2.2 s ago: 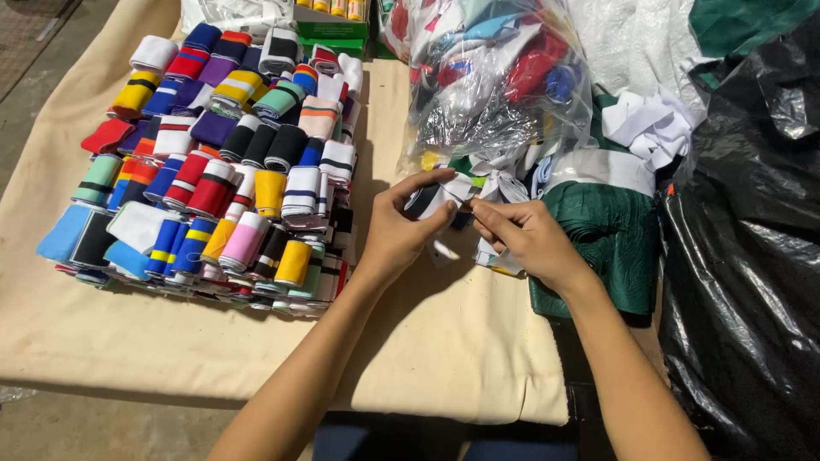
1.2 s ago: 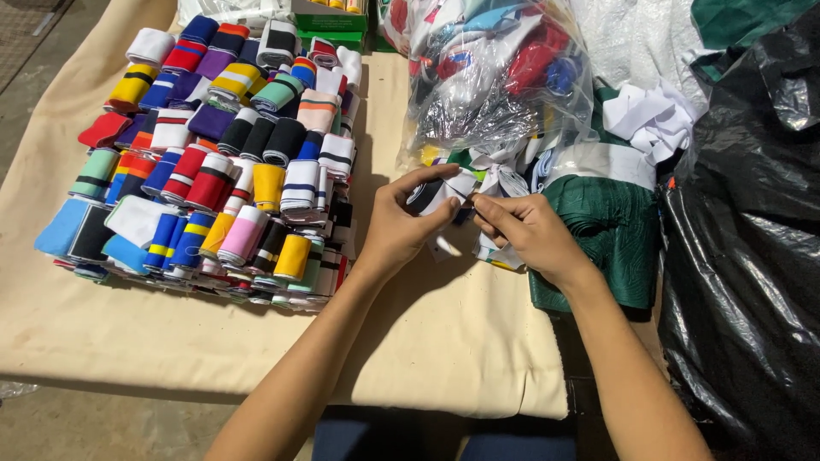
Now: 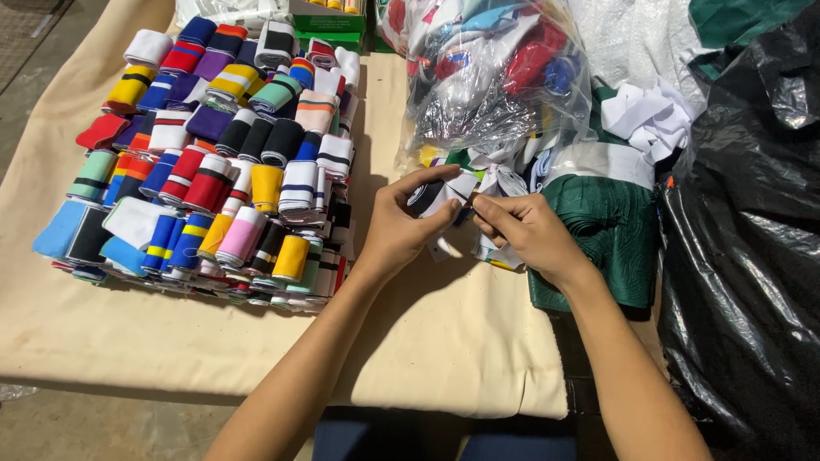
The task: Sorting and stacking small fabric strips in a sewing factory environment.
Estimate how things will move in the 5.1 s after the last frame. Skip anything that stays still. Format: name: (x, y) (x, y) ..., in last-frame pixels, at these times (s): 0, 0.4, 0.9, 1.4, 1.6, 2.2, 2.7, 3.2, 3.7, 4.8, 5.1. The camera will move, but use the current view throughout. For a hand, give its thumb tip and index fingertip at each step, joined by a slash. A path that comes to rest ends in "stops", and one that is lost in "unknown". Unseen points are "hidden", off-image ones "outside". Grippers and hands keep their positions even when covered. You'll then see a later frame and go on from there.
left hand: (462, 203)/(456, 166) (462, 202)/(455, 165) (466, 204)/(459, 167) (468, 208)/(462, 167) (466, 206)/(460, 166) (472, 210)/(464, 163) (471, 218)/(463, 166) (466, 213)/(460, 161) (471, 218)/(465, 167) (451, 191)/(428, 147) (466, 207)/(451, 154)
right hand: (479, 202)/(462, 200) (480, 202)/(462, 205) (482, 199)/(465, 214) (477, 195)/(482, 236) (478, 195)/(484, 233) (480, 195)/(487, 235) (478, 196)/(487, 238) (478, 196)/(487, 236) (479, 195)/(487, 237) (479, 201)/(467, 189) (481, 195)/(483, 177)

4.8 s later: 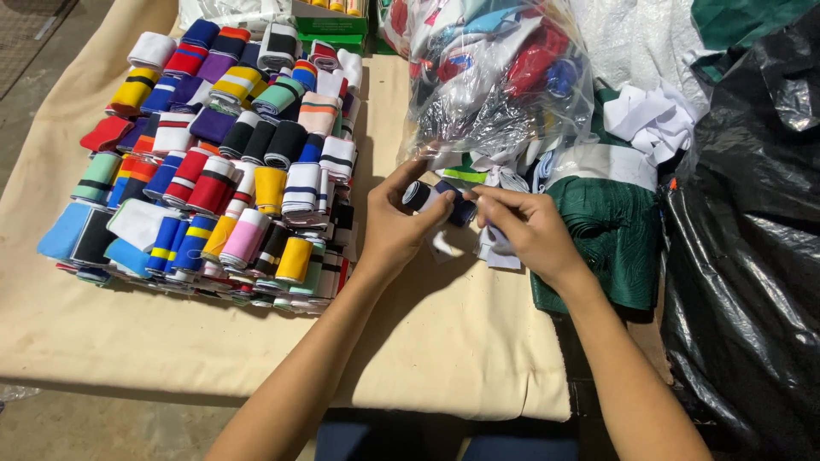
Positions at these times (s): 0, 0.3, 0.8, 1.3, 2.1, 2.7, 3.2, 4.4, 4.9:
black and white fabric roll: (422, 199) (434, 207) (443, 214) (547, 203) (434, 206) (462, 190) (467, 191) (271, 212) (270, 245)
left hand: (454, 193)/(430, 149) (468, 209)/(453, 156) (483, 218)/(466, 164) (580, 208)/(577, 188) (448, 191)/(438, 185) (461, 205)/(452, 167) (463, 204)/(464, 165) (254, 261)/(209, 222) (279, 289)/(258, 261)
right hand: (481, 204)/(469, 192) (483, 197)/(485, 180) (495, 194)/(489, 183) (634, 169)/(651, 138) (452, 220)/(456, 188) (479, 198)/(479, 187) (481, 201)/(482, 192) (299, 197)/(299, 202) (273, 236)/(275, 235)

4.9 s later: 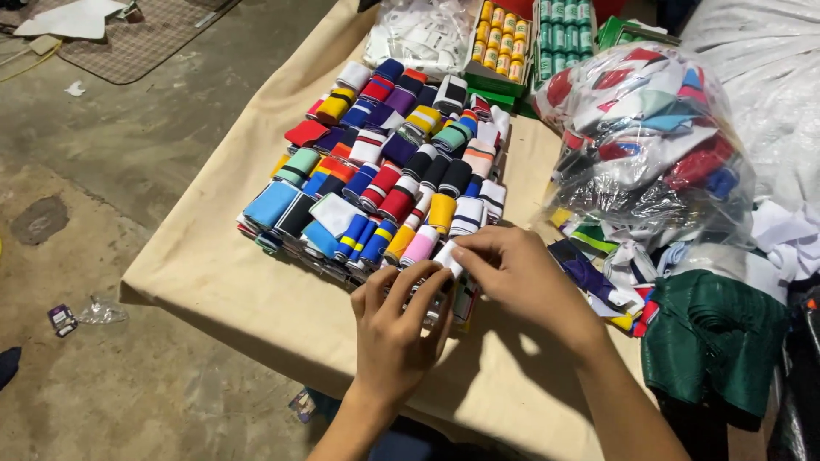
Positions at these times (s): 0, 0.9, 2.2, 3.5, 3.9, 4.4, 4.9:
black and white fabric roll: (448, 259) (445, 260) (449, 265) (470, 272) (489, 271) (469, 269) (452, 267)
left hand: (447, 298)/(445, 270) (458, 292)/(446, 273) (457, 311)/(455, 278) (503, 337)/(505, 320) (474, 319)/(467, 302) (465, 296)/(458, 269) (444, 290)/(432, 275)
right hand: (453, 252)/(445, 251) (459, 265)/(449, 254) (473, 266)/(465, 257) (473, 271)/(480, 266) (489, 278)/(487, 271) (479, 285)/(478, 243) (472, 278)/(469, 254)

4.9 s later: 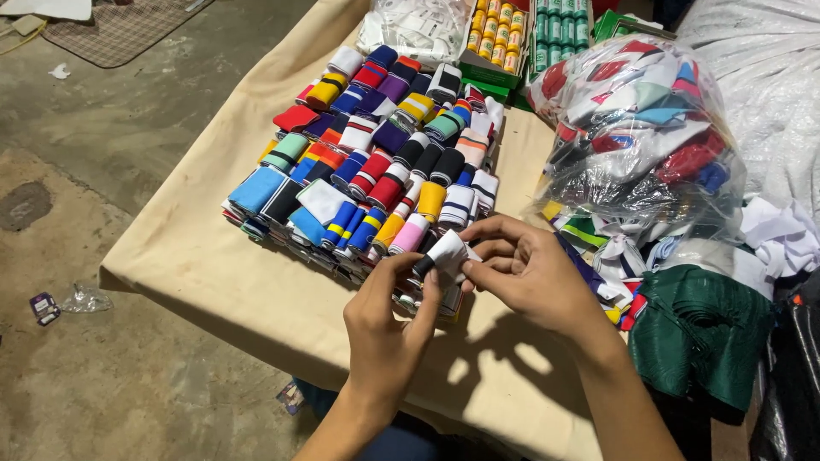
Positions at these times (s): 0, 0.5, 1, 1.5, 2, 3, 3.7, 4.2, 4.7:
purple-handled thread snips: (579, 262) (579, 262) (579, 262) (579, 262) (579, 262) hidden (621, 251) (626, 253) (636, 256)
left hand: (433, 276)/(421, 262) (452, 289)/(442, 265) (422, 289)/(424, 275) (435, 290)/(433, 277) (446, 283)/(447, 269) (594, 226)/(590, 196) (586, 238)/(582, 203) (589, 224)/(584, 227) (591, 210)/(589, 204)
right hand: (462, 267)/(460, 243) (449, 251)/(455, 238) (439, 254)/(454, 247) (443, 257)/(459, 270) (440, 253)/(451, 278) (592, 291)/(596, 272) (613, 254)/(613, 254) (610, 252)/(608, 244) (609, 242)/(612, 252)

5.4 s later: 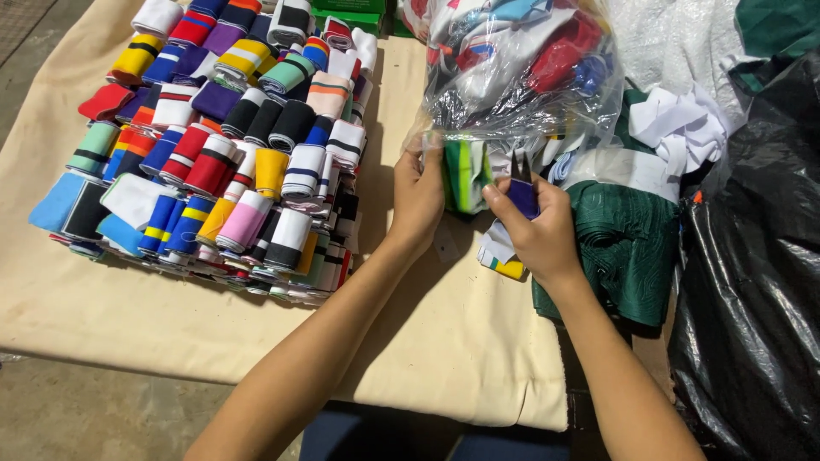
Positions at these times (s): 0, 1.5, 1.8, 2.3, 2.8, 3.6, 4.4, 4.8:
green striped fabric strip: (465, 175) (502, 175) (490, 208) (491, 201) (476, 211) (476, 213) (478, 217) (482, 205)
left hand: (435, 135)/(447, 132) (494, 163)/(506, 142) (482, 199)/(471, 169) (475, 147)/(478, 150) (494, 165)/(480, 173) (488, 179)/(478, 165) (502, 173)/(502, 175) (489, 168)/(497, 165)
right hand: (488, 190)/(497, 198) (517, 186)/(526, 179) (550, 204)/(534, 209) (525, 178)/(508, 180) (493, 192)/(492, 182) (506, 183)/(510, 174) (504, 192)/(520, 160) (508, 184)/(514, 168)

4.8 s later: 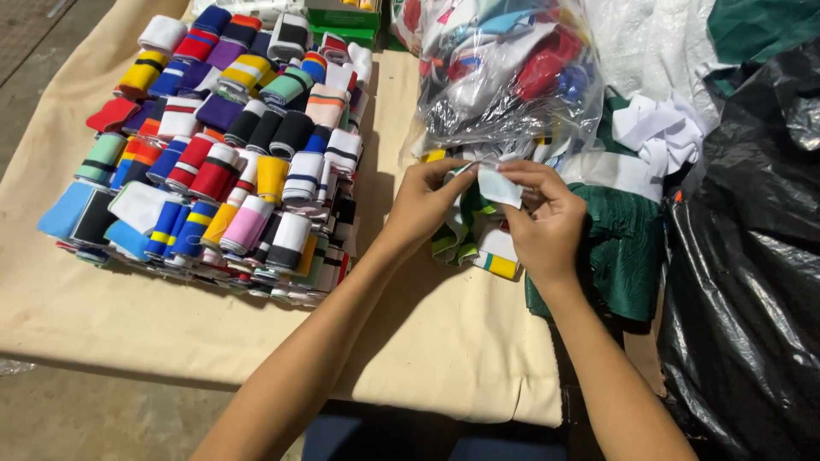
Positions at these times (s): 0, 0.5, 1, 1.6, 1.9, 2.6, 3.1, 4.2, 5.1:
purple-handled thread snips: hidden hidden hidden hidden hidden hidden hidden (470, 177) (521, 185)
green striped fabric strip: (471, 207) (482, 209) (480, 213) (480, 214) (477, 211) (478, 202) (463, 211) (447, 249) (447, 249)
left hand: (477, 172)/(485, 169) (476, 167)/(481, 205) (478, 172)/(489, 186) (488, 169)/(499, 170) (488, 173)/(487, 183) (499, 182)/(499, 163) (484, 179)/(488, 169) (465, 185)/(461, 198) (440, 182)/(468, 171)
right hand: (496, 186)/(500, 172) (495, 180)/(497, 202) (493, 180)/(497, 190) (497, 180)/(503, 170) (498, 178)/(502, 171) (514, 183)/(502, 183) (453, 242)/(458, 202) (480, 201)/(478, 199) (514, 179)/(493, 170)

